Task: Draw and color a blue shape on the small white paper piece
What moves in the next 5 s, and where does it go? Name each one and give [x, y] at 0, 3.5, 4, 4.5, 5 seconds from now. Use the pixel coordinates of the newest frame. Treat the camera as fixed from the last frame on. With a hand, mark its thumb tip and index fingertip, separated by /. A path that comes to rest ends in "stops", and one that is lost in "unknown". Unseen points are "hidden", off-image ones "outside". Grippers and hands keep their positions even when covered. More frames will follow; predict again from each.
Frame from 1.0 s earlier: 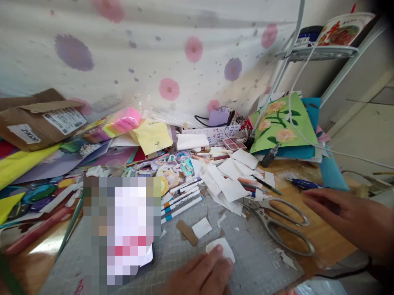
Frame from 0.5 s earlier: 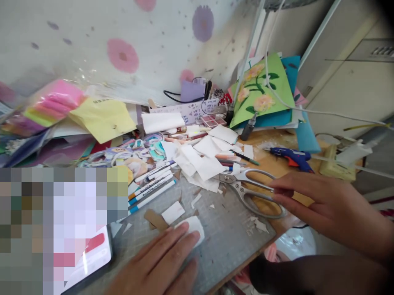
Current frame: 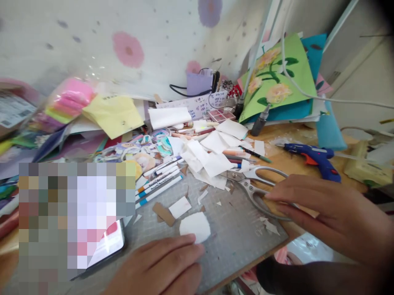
white marker with blue tip: [158, 184] [233, 228] [233, 224] [239, 207] [232, 218]
right hand: [281, 209]/[269, 204] [200, 224]/[207, 229] [201, 228]/[209, 232] [204, 209]/[217, 213] [197, 220]/[207, 225]

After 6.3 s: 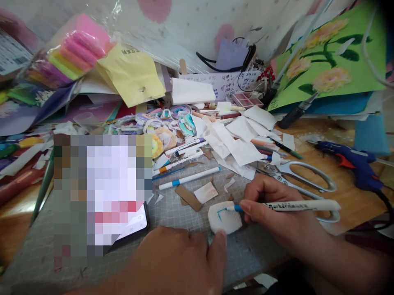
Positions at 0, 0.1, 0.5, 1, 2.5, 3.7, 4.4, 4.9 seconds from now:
white marker with blue tip: [283, 206] [284, 208] [280, 225] [253, 229] [286, 201] [278, 216] stops
right hand: [241, 201]/[254, 209] [242, 202]/[255, 210] [240, 206]/[233, 209] [234, 207]/[232, 222] [252, 202]/[259, 211] [239, 211]/[242, 220] [243, 211]/[250, 223] [243, 211]/[248, 221]

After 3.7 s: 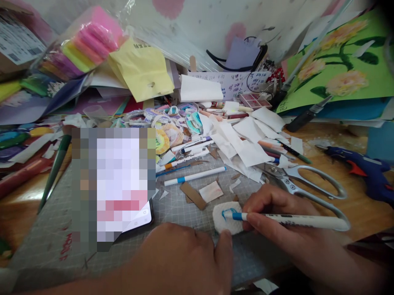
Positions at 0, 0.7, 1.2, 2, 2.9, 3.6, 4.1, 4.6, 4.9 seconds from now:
white marker with blue tip: [288, 220] [290, 218] [290, 220] [290, 225] [299, 217] [289, 217] [283, 216] [292, 210] [296, 209]
left hand: [213, 256]/[222, 245] [211, 259]/[222, 242] [209, 260]/[220, 245] [207, 264]/[218, 250] [204, 255]/[217, 243] [206, 258]/[216, 244] [205, 257]/[217, 244] [205, 260]/[217, 242] [204, 257]/[217, 242]
right hand: [246, 212]/[249, 221] [250, 212]/[257, 225] [250, 212]/[255, 222] [249, 220]/[255, 229] [258, 210]/[268, 224] [249, 210]/[254, 217] [248, 209]/[249, 217] [256, 203]/[262, 213] [258, 202]/[266, 212]

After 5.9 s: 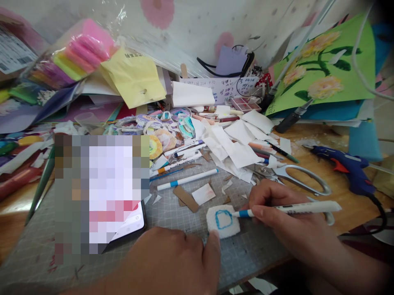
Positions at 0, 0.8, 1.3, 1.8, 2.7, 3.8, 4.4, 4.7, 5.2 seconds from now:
white marker with blue tip: [287, 210] [283, 222] [283, 223] [286, 219] [284, 220] [276, 222] [275, 221] [277, 223] [277, 223]
right hand: [250, 204]/[259, 215] [245, 220]/[253, 228] [249, 220]/[255, 228] [250, 216]/[258, 227] [249, 216]/[256, 227] [242, 217]/[246, 227] [241, 219]/[246, 229] stops

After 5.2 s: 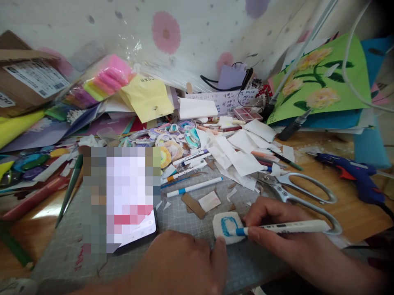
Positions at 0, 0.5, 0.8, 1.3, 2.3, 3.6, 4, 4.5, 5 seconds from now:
white marker with blue tip: [280, 229] [279, 223] [278, 222] [279, 220] [274, 219] [277, 224] [278, 221] stops
right hand: [247, 225]/[252, 235] [247, 220]/[252, 230] [247, 220]/[253, 228] [250, 222]/[257, 226] [245, 214]/[251, 223] [245, 221]/[254, 232] [247, 220]/[255, 231] [249, 218]/[257, 228] [249, 217]/[258, 227]

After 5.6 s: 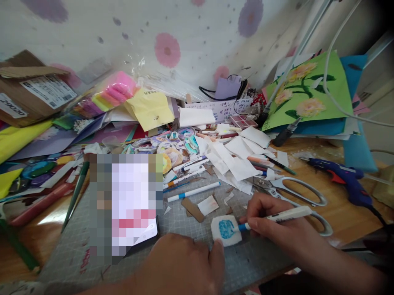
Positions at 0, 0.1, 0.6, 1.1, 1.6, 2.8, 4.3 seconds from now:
right hand: [247, 217]/[255, 227] [246, 216]/[254, 226] [247, 217]/[255, 228] [247, 216]/[255, 225] [242, 214]/[248, 223] [250, 223]/[259, 231] [248, 217]/[255, 226]

